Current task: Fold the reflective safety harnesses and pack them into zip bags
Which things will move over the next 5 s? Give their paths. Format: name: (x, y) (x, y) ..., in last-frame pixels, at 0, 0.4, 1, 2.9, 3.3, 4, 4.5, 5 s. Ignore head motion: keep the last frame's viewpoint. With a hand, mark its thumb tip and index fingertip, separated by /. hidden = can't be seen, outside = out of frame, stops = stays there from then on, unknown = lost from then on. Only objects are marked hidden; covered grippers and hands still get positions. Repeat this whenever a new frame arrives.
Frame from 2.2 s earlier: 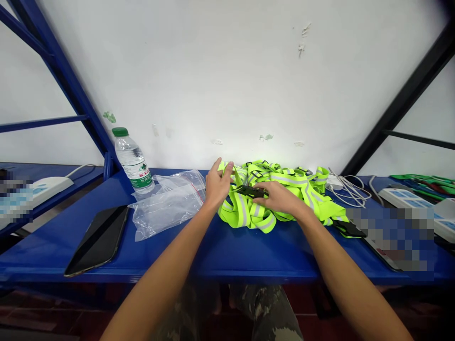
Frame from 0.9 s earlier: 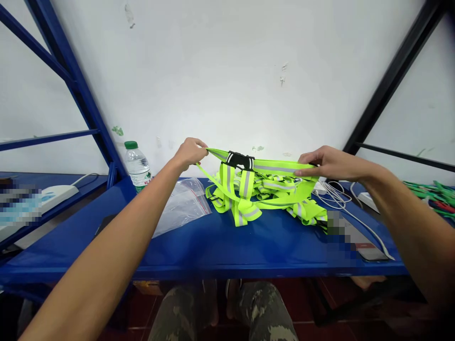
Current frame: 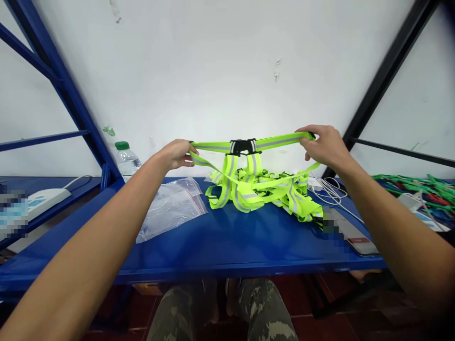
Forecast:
neon yellow reflective safety harness: (243, 166) (249, 184) (232, 191) (244, 193) (246, 110) (240, 200) (247, 206) (250, 206)
left hand: (199, 156)/(199, 150) (211, 167)/(204, 171) (197, 156)/(193, 163) (204, 174)/(205, 170) (179, 127)/(183, 125) (239, 218)/(236, 207) (226, 215)/(238, 205) (229, 218)/(244, 201)
right hand: (300, 140)/(296, 137) (295, 154)/(293, 157) (300, 187)/(292, 178) (295, 173)/(297, 169) (325, 135)/(309, 126) (252, 211)/(247, 205) (277, 185)/(279, 184) (290, 153)/(302, 151)

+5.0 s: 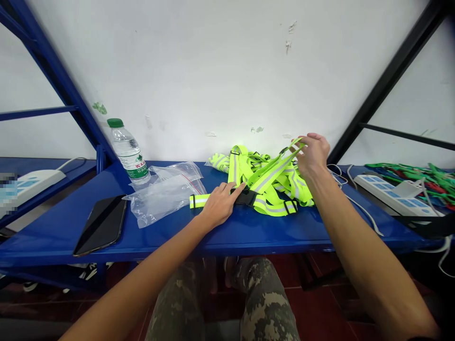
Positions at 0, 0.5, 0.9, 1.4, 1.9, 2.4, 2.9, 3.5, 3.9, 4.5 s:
neon yellow reflective safety harness: (252, 189) (248, 190) (245, 185) (242, 184) (246, 187) (247, 188) (239, 183) (247, 162) (255, 163) (247, 172)
left hand: (230, 201)/(245, 185) (232, 201)/(241, 180) (230, 199)/(237, 178) (230, 195)/(231, 178) (244, 204)/(235, 182) (245, 209)/(233, 182) (236, 174)/(250, 141) (253, 178)/(237, 156) (243, 179)/(240, 166) (233, 138)/(244, 140)
right hand: (296, 136)/(309, 133) (254, 188)/(243, 179) (257, 157)/(258, 149) (251, 169)/(253, 166) (276, 197)/(265, 185) (262, 214)/(264, 188) (240, 196)/(239, 163) (266, 126)/(254, 135) (288, 118)/(278, 135) (265, 166)/(262, 150)

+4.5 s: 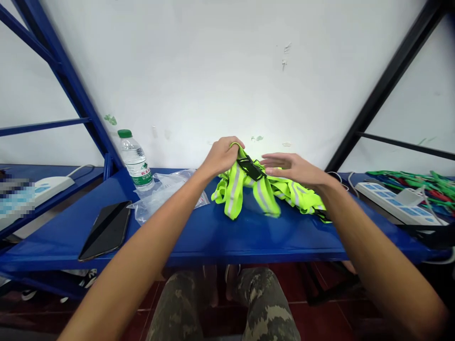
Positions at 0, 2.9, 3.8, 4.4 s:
neon yellow reflective safety harness: (247, 180) (249, 182) (255, 112) (248, 212)
left hand: (234, 148)/(245, 150) (206, 160)/(206, 169) unknown
right hand: (265, 174)/(262, 159) (300, 171)/(305, 168) (320, 102)/(328, 86) (296, 205)/(289, 196)

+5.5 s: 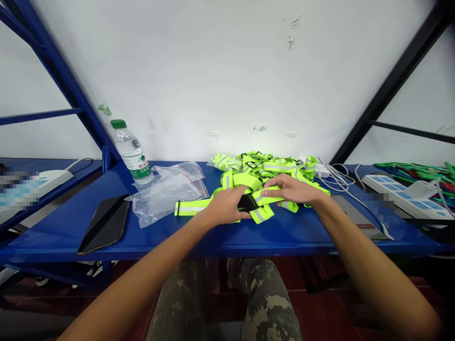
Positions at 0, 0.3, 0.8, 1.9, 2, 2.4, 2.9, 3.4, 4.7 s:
neon yellow reflective safety harness: (247, 196) (245, 178) (253, 184) (251, 185) (253, 180) (248, 89) (241, 187) (243, 187) (236, 185)
left hand: (252, 217)/(248, 192) (238, 183)/(229, 171) (240, 168)/(241, 179) (230, 170)/(226, 163) (221, 159)/(210, 161) (222, 66)/(207, 82) (220, 201)/(214, 192) (246, 205)/(251, 195) (239, 191)/(237, 181)
right hand: (262, 198)/(267, 201) (265, 169)/(266, 175) (265, 159)/(263, 171) (287, 164)/(282, 155) (315, 162)/(309, 159) (336, 61)/(321, 68) (288, 198)/(290, 195) (285, 209)/(283, 200) (251, 209)/(241, 192)

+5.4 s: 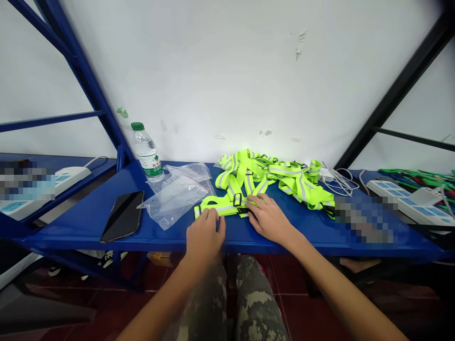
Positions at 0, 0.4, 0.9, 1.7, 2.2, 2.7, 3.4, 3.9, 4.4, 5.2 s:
neon yellow reflective safety harness: (238, 189) (241, 188) (245, 186) (247, 185) (246, 184) (245, 185) (244, 185) (243, 186) (241, 185) (246, 194)
left hand: (221, 216)/(219, 221) (232, 216)/(224, 206) (249, 203)/(255, 191) (243, 195)/(243, 190) (252, 202)/(256, 202) (256, 203)/(255, 194) (254, 208)/(254, 198) (252, 194)/(244, 201) (247, 191)/(243, 198) (243, 190)/(239, 198)
right hand: (250, 213)/(244, 208) (251, 217)/(242, 207) (253, 217)/(245, 212) (256, 219)/(248, 211) (259, 216)/(255, 212) (262, 208)/(256, 202) (255, 214)/(254, 198) (252, 212)/(250, 195) (251, 201)/(247, 192) (248, 202)/(249, 194)

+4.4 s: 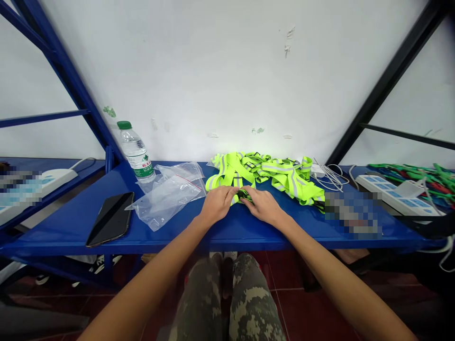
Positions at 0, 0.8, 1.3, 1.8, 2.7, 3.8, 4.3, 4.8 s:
neon yellow reflective safety harness: (233, 184) (238, 193) stops
left hand: (238, 190)/(236, 196) (235, 188)/(232, 196) (232, 192)/(232, 186) (235, 193)/(238, 189) (236, 193)/(240, 190) (232, 182)/(232, 197) (233, 183)/(232, 192) (232, 188)/(235, 187)
right hand: (243, 199)/(240, 191) (240, 200)/(241, 193) (247, 196)/(246, 189) (246, 194)/(243, 187) (243, 204)/(236, 199) (239, 193)/(243, 200) (242, 186)/(242, 186) (239, 188)/(241, 191)

